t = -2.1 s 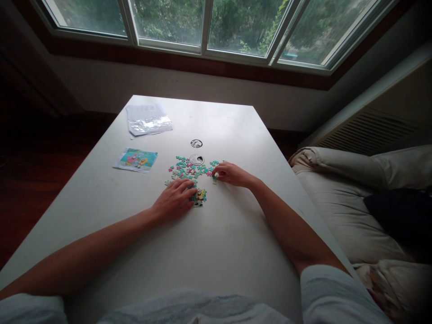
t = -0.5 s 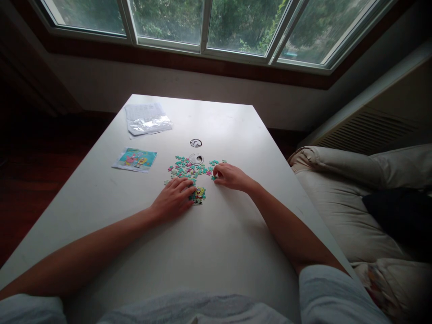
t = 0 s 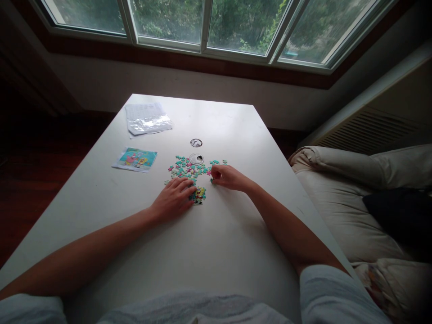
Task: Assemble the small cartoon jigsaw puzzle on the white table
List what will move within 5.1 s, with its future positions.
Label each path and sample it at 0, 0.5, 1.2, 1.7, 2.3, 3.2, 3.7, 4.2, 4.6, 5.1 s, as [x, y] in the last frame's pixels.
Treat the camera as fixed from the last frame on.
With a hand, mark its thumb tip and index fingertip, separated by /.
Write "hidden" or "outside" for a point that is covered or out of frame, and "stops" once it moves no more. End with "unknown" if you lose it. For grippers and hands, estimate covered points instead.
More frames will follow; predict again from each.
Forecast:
teal jigsaw piece: [212, 180] [207, 192] [205, 192] [206, 193] stops
left hand: [193, 200]/[198, 190] [193, 200]/[197, 190] [197, 209]/[207, 200] [199, 215]/[208, 203] [200, 216]/[208, 203] [199, 214]/[206, 199] [199, 213]/[205, 198] [199, 213]/[206, 198] [200, 214]/[205, 199] [182, 188]/[184, 184]
right hand: [216, 181]/[216, 179] [211, 193]/[210, 190] [211, 193]/[210, 193] [212, 193]/[211, 194] [210, 194]/[212, 194] [208, 192]/[214, 194] [214, 171]/[221, 175] stops

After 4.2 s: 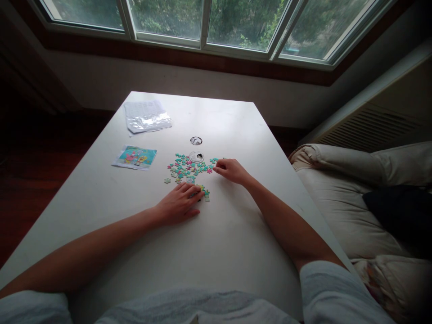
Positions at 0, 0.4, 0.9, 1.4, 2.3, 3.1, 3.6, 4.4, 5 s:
left hand: [199, 211]/[205, 196] [200, 211]/[205, 196] [181, 185]/[184, 182] [168, 182]/[168, 182] [184, 192]/[188, 188] [194, 209]/[204, 195] [195, 210]/[205, 194] [195, 206]/[205, 191] [189, 183]/[189, 162]
right hand: [215, 169]/[220, 172] [214, 170]/[219, 173] [215, 170]/[220, 173] [215, 171]/[220, 174] [219, 164]/[223, 168] [232, 157]/[228, 157] [229, 161]/[225, 161] [218, 163]/[215, 157] [211, 171]/[206, 162]

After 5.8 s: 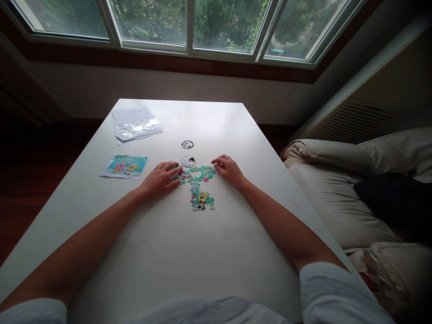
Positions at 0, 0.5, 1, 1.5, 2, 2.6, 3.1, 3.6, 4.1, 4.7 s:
left hand: [179, 181]/[184, 169] [176, 176]/[181, 172] [172, 174]/[177, 171] [159, 166]/[162, 167] [156, 166]/[159, 166] [164, 168]/[167, 168] [161, 165]/[165, 164] [157, 174]/[156, 176] [148, 181]/[148, 181] [148, 183]/[149, 181]

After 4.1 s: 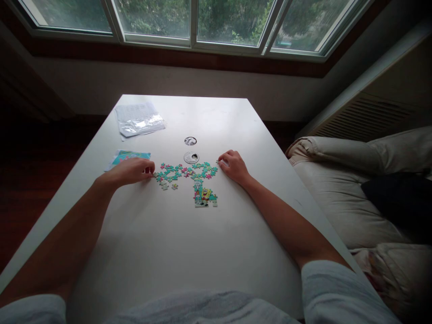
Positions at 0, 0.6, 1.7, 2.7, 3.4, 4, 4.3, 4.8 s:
light green jigsaw piece: [151, 172] [153, 173] [153, 171] [154, 170] [159, 167] [188, 176] [193, 180] [202, 177]
left hand: [151, 175]/[151, 176] [151, 178]/[152, 176] [152, 174]/[155, 173] [155, 175]/[152, 174] [158, 167]/[158, 168] [188, 178]/[187, 180] [193, 182]/[191, 183] [195, 210]/[205, 204]
right hand: [220, 163]/[219, 162] [220, 163]/[218, 162] [219, 163]/[218, 162] [220, 163]/[218, 162] [220, 163]/[218, 162] [199, 180]/[198, 180] [197, 182]/[197, 183] [206, 179]/[206, 180]

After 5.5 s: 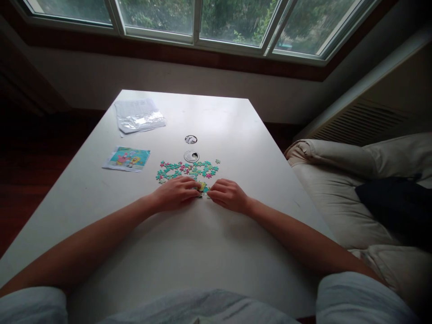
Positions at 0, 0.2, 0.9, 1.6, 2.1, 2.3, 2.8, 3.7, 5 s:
pale green jigsaw piece: [217, 161] [217, 161] [217, 161] [217, 161] [217, 161] [217, 161] [217, 161] [216, 170] [211, 191]
left hand: [194, 197]/[200, 197] [193, 198]/[200, 198] [193, 198]/[203, 198] [192, 201]/[204, 199] [196, 208]/[208, 201] [196, 209]/[207, 202] [194, 205]/[206, 199] [193, 200]/[205, 195] [197, 209]/[209, 197]
right hand: [211, 196]/[210, 197] [209, 197]/[207, 199] [210, 200]/[208, 200] [222, 174]/[221, 179] [221, 173]/[220, 177] [223, 168]/[219, 165] [220, 162]/[218, 162] [218, 171]/[220, 170] [213, 192]/[213, 192]

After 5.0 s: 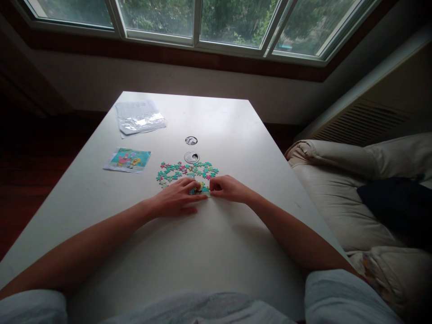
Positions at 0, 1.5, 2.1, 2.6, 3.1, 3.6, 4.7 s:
pale green jigsaw piece: [211, 193] [216, 202] stops
left hand: [197, 210]/[208, 199] [198, 216]/[210, 204] [162, 164]/[168, 160] [160, 165]/[161, 166] [169, 172]/[168, 173] [173, 173]/[173, 175] [171, 181]/[174, 180]
right hand: [213, 193]/[213, 194] [221, 168]/[218, 168] [217, 172]/[215, 169] stops

